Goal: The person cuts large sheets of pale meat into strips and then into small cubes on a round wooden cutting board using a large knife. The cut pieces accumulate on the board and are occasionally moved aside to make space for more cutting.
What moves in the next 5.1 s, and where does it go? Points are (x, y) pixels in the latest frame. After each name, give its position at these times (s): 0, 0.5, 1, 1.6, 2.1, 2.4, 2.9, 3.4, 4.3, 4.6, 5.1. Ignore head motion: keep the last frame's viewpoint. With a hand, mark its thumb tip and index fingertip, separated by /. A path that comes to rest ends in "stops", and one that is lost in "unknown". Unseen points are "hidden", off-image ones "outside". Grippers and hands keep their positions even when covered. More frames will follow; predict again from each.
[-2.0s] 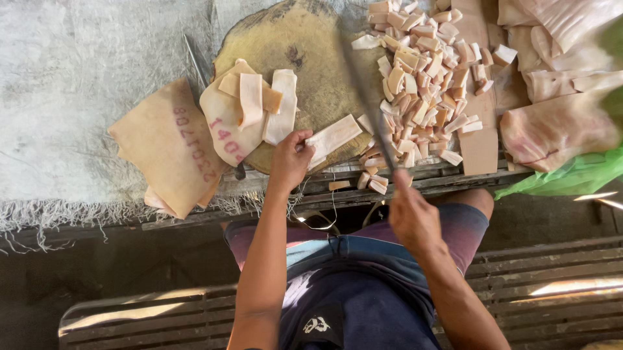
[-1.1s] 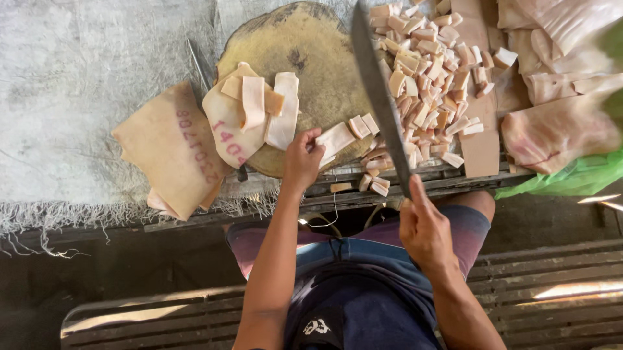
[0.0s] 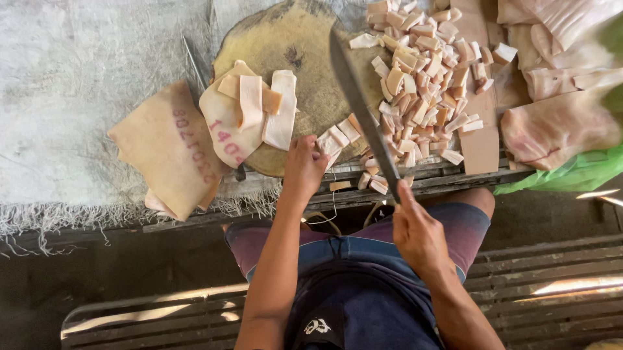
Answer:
large machete knife: (371, 131) (363, 147) (361, 157) (457, 131) (421, 134) (388, 135) (369, 133) (374, 120) (395, 119) (355, 149) (351, 147)
wide white meat strip: (281, 109) (281, 109) (281, 109) (293, 102) (338, 138) (332, 138) (330, 137) (328, 139) stops
left hand: (326, 156)/(312, 138) (314, 155)/(308, 141) (296, 141)/(280, 126) (299, 126)/(280, 108) (330, 151)/(326, 140) (310, 144)/(303, 133) (302, 143)/(301, 136) (304, 146)/(304, 139) (309, 144)/(307, 140) (310, 143)/(308, 140) (315, 142)/(311, 138)
right hand: (401, 213)/(404, 183) (394, 217)/(398, 185) (408, 207)/(397, 185) (449, 181)/(468, 153) (423, 195)/(437, 163) (406, 199)/(413, 169) (401, 192)/(396, 171) (397, 201)/(395, 174) (412, 207)/(426, 182) (386, 207)/(384, 178) (384, 208)/(384, 178)

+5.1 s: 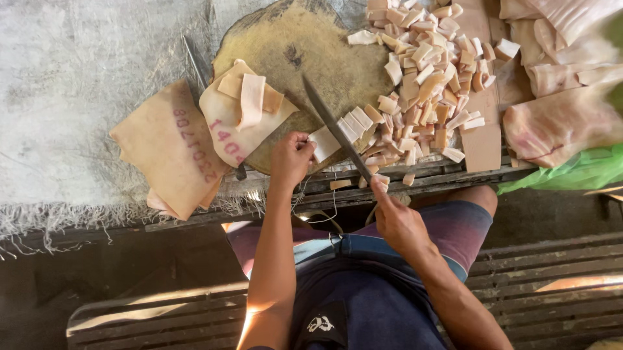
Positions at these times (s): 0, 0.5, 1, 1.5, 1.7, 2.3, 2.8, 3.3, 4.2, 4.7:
large machete knife: (349, 148) (348, 145) (366, 138) (349, 173) (351, 158) (423, 127) (378, 141) (363, 152) (415, 129) (383, 129)
pale pink meat strip: (251, 100) (251, 100) (251, 100) (251, 100) (253, 102) (294, 108) (331, 145) stops
left hand: (314, 144)/(310, 140) (322, 147)/(310, 141) (319, 149)/(308, 142) (269, 128)/(241, 112) (262, 122)/(239, 108) (290, 119)/(290, 110) (310, 152)/(308, 142) (310, 156)/(308, 146) (317, 151)/(313, 142) (318, 150)/(315, 143)
right hand: (383, 208)/(382, 178) (383, 215)/(384, 186) (385, 221)/(387, 198) (387, 235)/(384, 205) (396, 210)/(389, 183) (427, 192)/(441, 161) (402, 205)/(405, 175) (392, 211)/(392, 180) (418, 217)/(437, 201) (407, 215)/(417, 190)

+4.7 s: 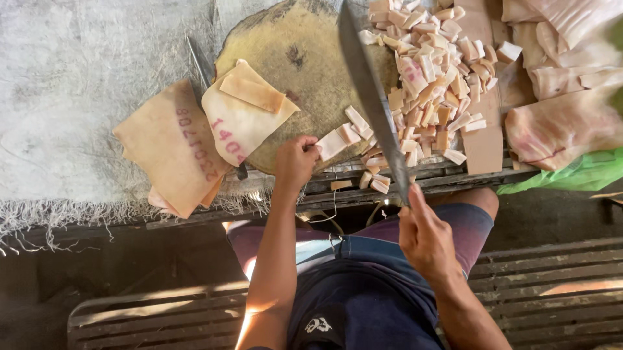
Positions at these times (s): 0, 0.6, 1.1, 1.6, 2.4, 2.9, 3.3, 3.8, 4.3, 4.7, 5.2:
large machete knife: (385, 126) (385, 130) (359, 147) (414, 117) (398, 143) (402, 117) (396, 116) (378, 133) (359, 144) (357, 136) (380, 131)
tan meat strip: (252, 90) (252, 90) (252, 90) (248, 81) (342, 137) (337, 135) (329, 140) (328, 141) (329, 139) (329, 141) (324, 144)
left hand: (319, 147)/(316, 140) (322, 151)/(313, 140) (263, 134)/(244, 114) (284, 95)/(242, 84) (325, 156)/(338, 137) (318, 160)/(315, 135) (320, 159)/(315, 140) (322, 155)/(316, 134) (325, 154)/(318, 133) (326, 160)/(315, 136) (325, 161)/(310, 137)
right hand: (407, 214)/(418, 188) (408, 223)/(421, 202) (393, 225)/(398, 192) (429, 181)/(441, 153) (409, 204)/(419, 175) (408, 202)/(422, 180) (417, 206)/(426, 180) (406, 210)/(410, 180) (386, 208)/(388, 176) (387, 214)/(392, 186) (397, 223)/(412, 207)

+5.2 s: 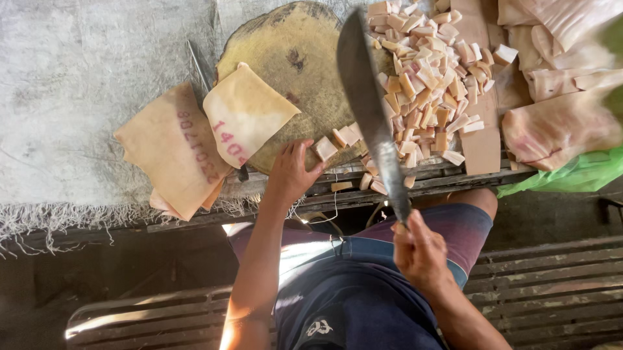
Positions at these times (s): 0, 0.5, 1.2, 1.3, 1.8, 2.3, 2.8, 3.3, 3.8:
large machete knife: (380, 136) (352, 164) (381, 133) (358, 145) (349, 155) (381, 145) (386, 147) (373, 142) (348, 145)
meat sheet stamped 1404: (245, 113) (245, 113) (249, 112) (253, 112) (249, 112) (301, 113) (315, 131) (314, 123) (316, 121)
left hand: (325, 165)/(310, 142) (293, 146)/(279, 131) (252, 143)/(215, 138) (239, 139)/(203, 146) (235, 137)/(233, 145) (315, 137)/(326, 123) (309, 151)/(267, 136) (309, 127)/(268, 113) (326, 152)/(289, 126)
right hand: (397, 226)/(412, 210) (388, 230)/(394, 200) (392, 187)/(397, 165) (373, 191)/(376, 170) (362, 190)/(358, 183) (384, 188)/(383, 176) (389, 190)/(397, 165) (389, 199)/(396, 168) (382, 207)/(379, 175)

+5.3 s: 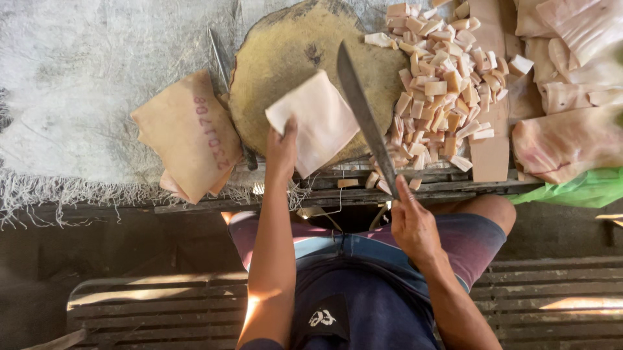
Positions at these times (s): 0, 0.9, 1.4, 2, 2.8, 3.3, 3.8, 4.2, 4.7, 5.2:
large machete knife: (373, 136) (353, 147) (353, 152) (344, 146) (366, 141) (398, 135) (420, 122) (398, 133) (393, 132) (399, 135)
meat sheet stamped 1404: (313, 122) (314, 134) (316, 136) (312, 145) (279, 127) (265, 123) stops
left hand: (299, 110)/(297, 107) (299, 143)/(293, 127) (298, 148)/(294, 129) (297, 157)/(292, 135) (273, 132)/(242, 101) (343, 140)/(336, 114) (341, 152)/(331, 129) (337, 157)/(327, 124) (323, 159)/(319, 135) (325, 159)/(321, 137)
right hand: (397, 205)/(401, 177) (384, 210)/(382, 179) (389, 220)/(386, 190) (375, 207)/(374, 174) (388, 203)/(395, 172) (410, 204)/(420, 172) (418, 202)/(437, 177) (411, 206)/(421, 172) (409, 209)/(416, 176) (410, 208)/(420, 178)

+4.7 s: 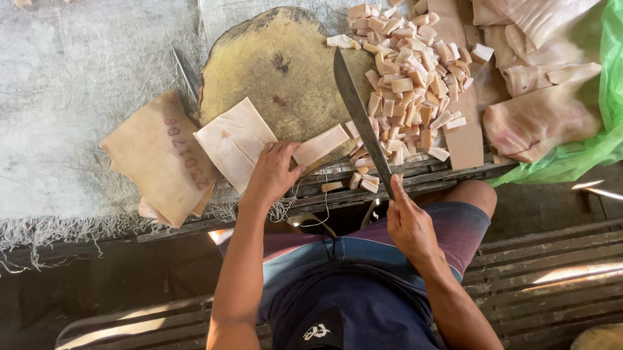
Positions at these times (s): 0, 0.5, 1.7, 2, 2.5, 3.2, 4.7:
large machete knife: (368, 134) (374, 136) (362, 153) (359, 152) (394, 126) (347, 139) (342, 148)
left hand: (304, 169)/(297, 145) (305, 168)/(299, 147) (306, 165)/(299, 150) (307, 166)/(300, 152) (306, 165)/(300, 154) stops
right hand: (393, 207)/(396, 174) (394, 206)/(400, 176) (394, 217)/(393, 186) (393, 217)/(391, 186) (407, 210)/(421, 186) (380, 207)/(381, 177) (381, 223)/(382, 191)

